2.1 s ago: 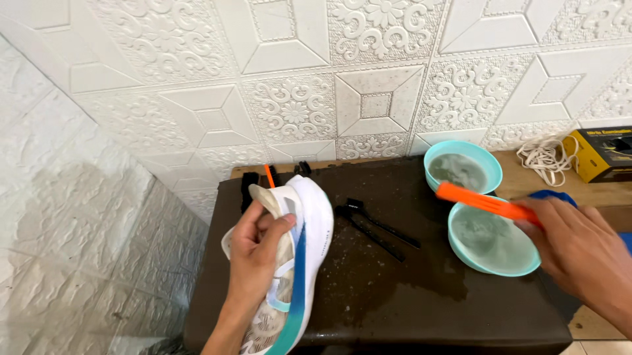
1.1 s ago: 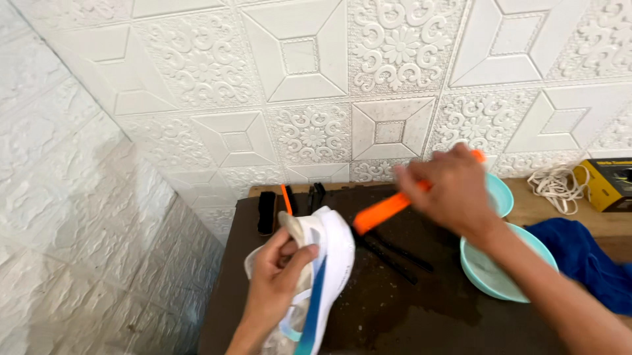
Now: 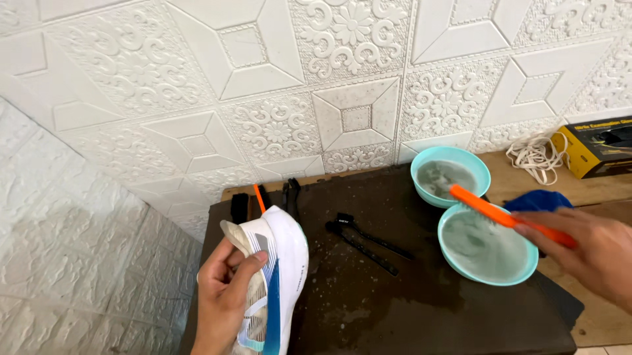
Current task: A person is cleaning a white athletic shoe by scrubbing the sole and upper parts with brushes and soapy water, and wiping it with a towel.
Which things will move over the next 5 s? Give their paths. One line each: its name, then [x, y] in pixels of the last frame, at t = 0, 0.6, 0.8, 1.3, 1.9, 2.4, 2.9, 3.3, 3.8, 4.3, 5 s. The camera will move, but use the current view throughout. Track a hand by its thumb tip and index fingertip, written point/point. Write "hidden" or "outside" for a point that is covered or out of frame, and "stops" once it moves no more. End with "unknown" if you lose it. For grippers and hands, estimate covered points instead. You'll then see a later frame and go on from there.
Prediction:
white athletic shoe with blue-teal stripe: [267, 294] [276, 299] [287, 298] [289, 309] [301, 309] [295, 294] [302, 305] [299, 309] [297, 300] [281, 276] [268, 270]
large orange scrub brush: [512, 219] [482, 242] [428, 217] [365, 240] [371, 208] [363, 241] [363, 279] [387, 204] [357, 262] [471, 155] [484, 186]
left hand: [265, 255]/[265, 233] [281, 254]/[283, 238] [294, 256]/[295, 248] [306, 271]/[306, 260] [307, 274]/[312, 260] [293, 246]/[299, 227] [299, 258]/[303, 235] [295, 261]/[297, 239] [290, 250]/[289, 233] [284, 269]/[264, 223] [232, 234]/[233, 218]
right hand: [524, 234]/[515, 218] [496, 256]/[489, 233] [431, 219]/[427, 214] [354, 188]/[378, 215] [356, 171]/[384, 205] [350, 199]/[378, 224] [346, 231]/[383, 245] [372, 188]/[395, 215] [339, 226]/[365, 253] [474, 167]/[471, 150] [485, 196]/[479, 184]

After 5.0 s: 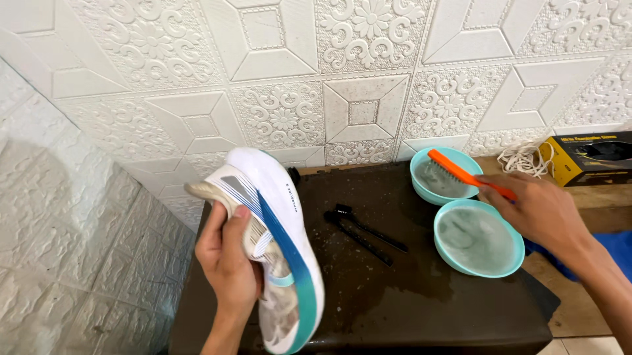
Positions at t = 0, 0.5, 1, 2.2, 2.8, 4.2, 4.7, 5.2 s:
white athletic shoe with blue-teal stripe: [276, 247] [281, 212] [286, 205] [296, 233] [297, 234] [288, 224] [276, 220] [276, 219]
large orange scrub brush: [482, 183] [509, 247] [486, 241] [332, 174] [332, 185] [395, 131] [476, 174] [482, 190]
left hand: [243, 209]/[245, 193] [260, 162]/[263, 165] [271, 158]/[270, 165] [303, 189]/[306, 188] [302, 187]/[307, 184] [277, 177]/[280, 169] [263, 175]/[264, 171] [259, 174]/[261, 171]
right hand: [483, 193]/[477, 181] [526, 269]/[518, 246] [492, 258]/[494, 235] [306, 165]/[327, 155] [305, 170]/[326, 166] [369, 127]/[393, 128] [475, 179]/[475, 169] [491, 202]/[484, 189]

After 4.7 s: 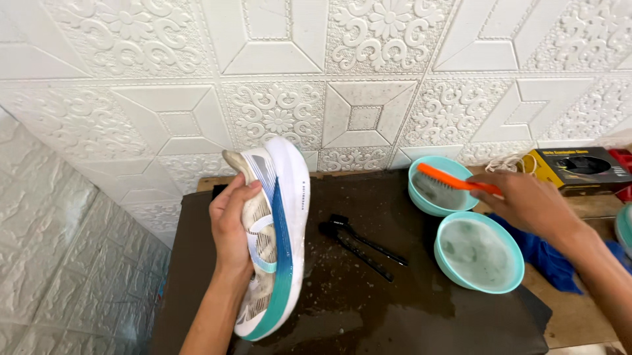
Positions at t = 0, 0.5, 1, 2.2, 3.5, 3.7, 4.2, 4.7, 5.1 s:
white athletic shoe with blue-teal stripe: [273, 237] [273, 236] [274, 237] [291, 240] [283, 237] [281, 231] [285, 244] [284, 246] [290, 245]
large orange scrub brush: [472, 186] [481, 204] [501, 265] [357, 211] [361, 220] [357, 227] [357, 232] [375, 196] [363, 226]
left hand: [257, 185]/[259, 181] [254, 184]/[255, 180] [258, 185]/[260, 178] [279, 193]/[283, 182] [264, 184]/[269, 189] [268, 179]/[275, 186] [276, 185]/[280, 178] [294, 187]/[298, 191] [296, 196]/[295, 190]
right hand: [473, 191]/[470, 181] [491, 217]/[481, 203] [521, 286]/[508, 262] [346, 176]/[365, 198] [345, 224]/[350, 228] [339, 231]/[345, 229] [335, 242]/[350, 235] [348, 215]/[370, 206] [340, 233]/[371, 218]

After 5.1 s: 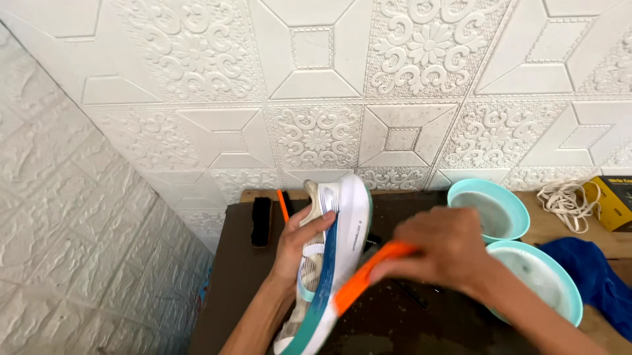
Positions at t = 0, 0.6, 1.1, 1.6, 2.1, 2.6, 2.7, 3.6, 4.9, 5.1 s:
white athletic shoe with blue-teal stripe: [324, 264] [326, 269] [325, 269] [308, 262] [312, 260] [324, 266] [321, 264] [321, 256] [313, 253] [318, 257]
large orange scrub brush: [397, 251] [437, 173] [452, 174] [546, 256] [562, 293] [437, 246] [380, 268] [370, 266] [387, 208] [363, 283]
left hand: [332, 218]/[331, 211] [337, 221]/[342, 209] [334, 223]/[340, 210] [307, 200]/[309, 192] [305, 198]/[308, 192] [321, 207]/[311, 197] [330, 208]/[326, 200] [327, 206]/[321, 200] [315, 201]/[315, 195] [317, 202]/[318, 195]
right hand: [373, 257]/[406, 243] [408, 195]/[448, 194] [429, 178]/[465, 179] [558, 277]/[550, 253] [580, 315]/[571, 291] [411, 224]/[436, 248] [349, 251]/[380, 264] [364, 237]/[389, 251] [361, 222]/[384, 228] [363, 199]/[387, 206]

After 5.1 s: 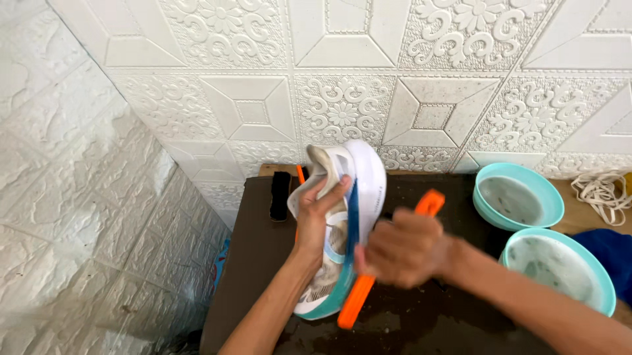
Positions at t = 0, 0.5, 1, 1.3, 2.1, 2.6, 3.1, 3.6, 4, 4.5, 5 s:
white athletic shoe with blue-teal stripe: [342, 230] [335, 225] [341, 228] [340, 229] [330, 223] [331, 226] [332, 228] [340, 232] [340, 227] [320, 222] [311, 216]
large orange scrub brush: [387, 258] [406, 208] [424, 179] [427, 169] [387, 237] [404, 194] [399, 206] [401, 219] [433, 157] [379, 240] [373, 286]
left hand: [344, 174]/[344, 167] [338, 172]/[339, 166] [349, 176]/[348, 170] [352, 178]/[352, 172] [331, 170]/[333, 166] [333, 170]/[336, 167] [328, 169]/[334, 169] [350, 180]/[351, 175] [347, 181]/[348, 175] [318, 160]/[323, 157] [287, 161]/[288, 151]
right hand: [392, 174]/[417, 182] [389, 180]/[409, 197] [390, 189]/[419, 193] [402, 169]/[424, 185] [361, 219]/[385, 228] [378, 183]/[407, 199] [374, 187]/[399, 208] [387, 184]/[414, 201] [396, 164]/[423, 182] [362, 211]/[383, 232] [339, 287]/[359, 272]

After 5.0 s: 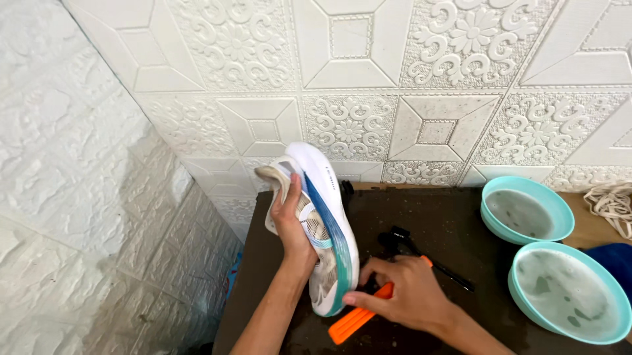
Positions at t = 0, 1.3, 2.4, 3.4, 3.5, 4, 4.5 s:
white athletic shoe with blue-teal stripe: [321, 229] [345, 199] [323, 226] [345, 239] [351, 244] [351, 270] [357, 269]
large orange scrub brush: [381, 299] [538, 231] [588, 250] [582, 268] [544, 257] [444, 221] [407, 253]
left hand: [298, 177]/[300, 167] [348, 214]/[344, 193] [305, 218]/[309, 203] [338, 214]/[332, 194] [348, 220]/[341, 197] [352, 236]/[342, 211] [358, 239]/[347, 215]
right hand: [347, 299]/[368, 285] [546, 253]/[540, 225] [605, 265]/[590, 250] [579, 279]/[570, 262] [529, 247]/[542, 262] [436, 188]/[447, 224] [410, 208]/[424, 239]

